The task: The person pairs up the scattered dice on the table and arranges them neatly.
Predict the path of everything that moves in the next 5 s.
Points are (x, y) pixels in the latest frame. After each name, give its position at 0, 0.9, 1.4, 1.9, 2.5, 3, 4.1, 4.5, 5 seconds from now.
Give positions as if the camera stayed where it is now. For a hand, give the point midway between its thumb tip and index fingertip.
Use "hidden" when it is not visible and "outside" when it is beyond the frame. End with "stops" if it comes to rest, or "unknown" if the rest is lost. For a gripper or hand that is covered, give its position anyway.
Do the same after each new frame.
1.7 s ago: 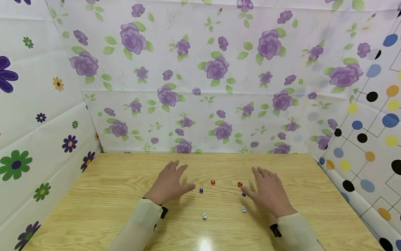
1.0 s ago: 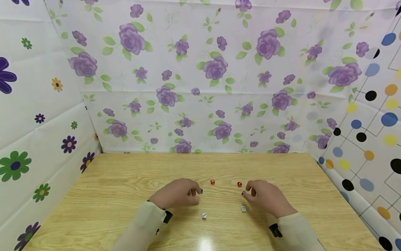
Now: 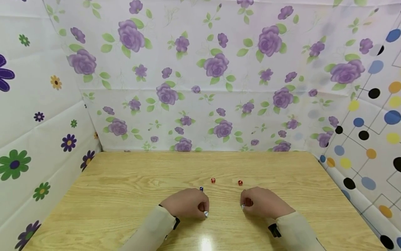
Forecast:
white die: (243, 206) (241, 209) (241, 209) (241, 209) (241, 209) (240, 210) (236, 213) (236, 215) (230, 220)
right hand: (239, 205) (235, 207) (238, 206) (237, 207) (237, 207) (236, 209) (233, 211) (233, 213) (228, 218)

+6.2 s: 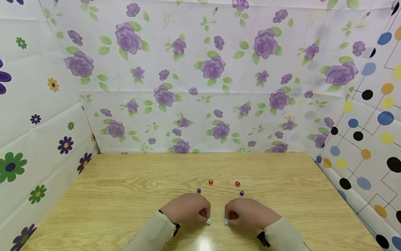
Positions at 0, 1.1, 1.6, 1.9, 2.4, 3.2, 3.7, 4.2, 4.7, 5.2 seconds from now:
white die: (227, 221) (223, 224) (223, 224) (223, 224) (222, 224) stops

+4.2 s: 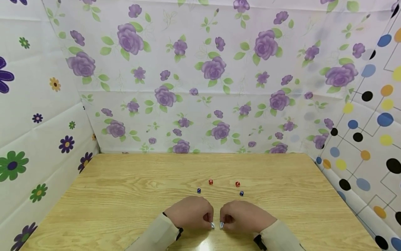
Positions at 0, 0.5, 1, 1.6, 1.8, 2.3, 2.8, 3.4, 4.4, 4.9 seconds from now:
left hand: (208, 223) (207, 222) (207, 222) (206, 221) (206, 222) (206, 223) (207, 224) (208, 224) (207, 210) (200, 189)
right hand: (221, 222) (220, 222) (219, 221) (218, 220) (217, 221) (216, 222) (214, 224) (215, 223) (222, 212) (237, 192)

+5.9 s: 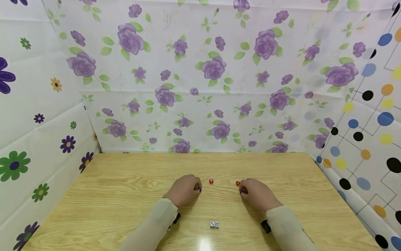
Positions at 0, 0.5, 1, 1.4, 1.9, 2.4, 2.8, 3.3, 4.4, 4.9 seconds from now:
blue die: (199, 189) (199, 187) (201, 186) (201, 187) (201, 186) (201, 189) (202, 191) (204, 199) (206, 203) (205, 203)
blue die: (242, 192) (240, 188) (237, 187) (236, 187) (235, 189) (233, 191) (232, 192) (231, 202) (229, 205) (230, 206)
left hand: (197, 188) (198, 187) (200, 187) (200, 187) (200, 187) (200, 189) (201, 191) (202, 199) stops
right hand: (237, 191) (235, 188) (232, 187) (231, 188) (230, 190) (229, 191) (228, 193) (227, 204) stops

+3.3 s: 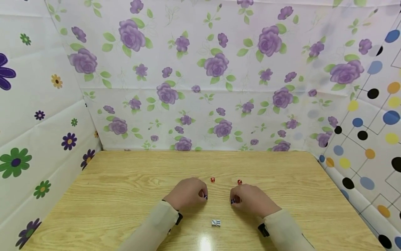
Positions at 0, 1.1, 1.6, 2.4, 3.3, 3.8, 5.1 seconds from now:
blue die: (206, 197) (207, 202) (207, 202) (211, 202) (212, 202) stops
blue die: (232, 201) (231, 204) (232, 204) (227, 204) (224, 205) (222, 204) (218, 203)
left hand: (203, 197) (204, 200) (203, 199) (208, 201) (208, 201) (210, 201) (212, 201)
right hand: (228, 202) (227, 204) (230, 203) (225, 204) (223, 204) (221, 204) (218, 202)

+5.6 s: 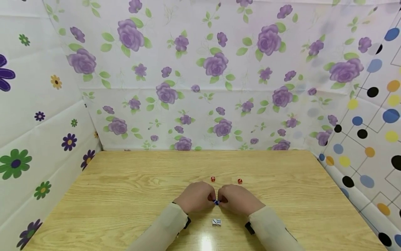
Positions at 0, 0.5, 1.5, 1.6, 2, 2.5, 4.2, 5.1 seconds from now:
red die: (240, 181) (240, 181) (240, 181) (240, 181) (240, 181) (240, 183) (234, 183) (231, 185)
left hand: (212, 201) (208, 200) (207, 178) (208, 178) (212, 179) (211, 181) (207, 181) (207, 181)
right hand: (217, 202) (221, 199) (242, 179) (240, 178) (236, 180) (237, 182) (230, 184) (228, 185)

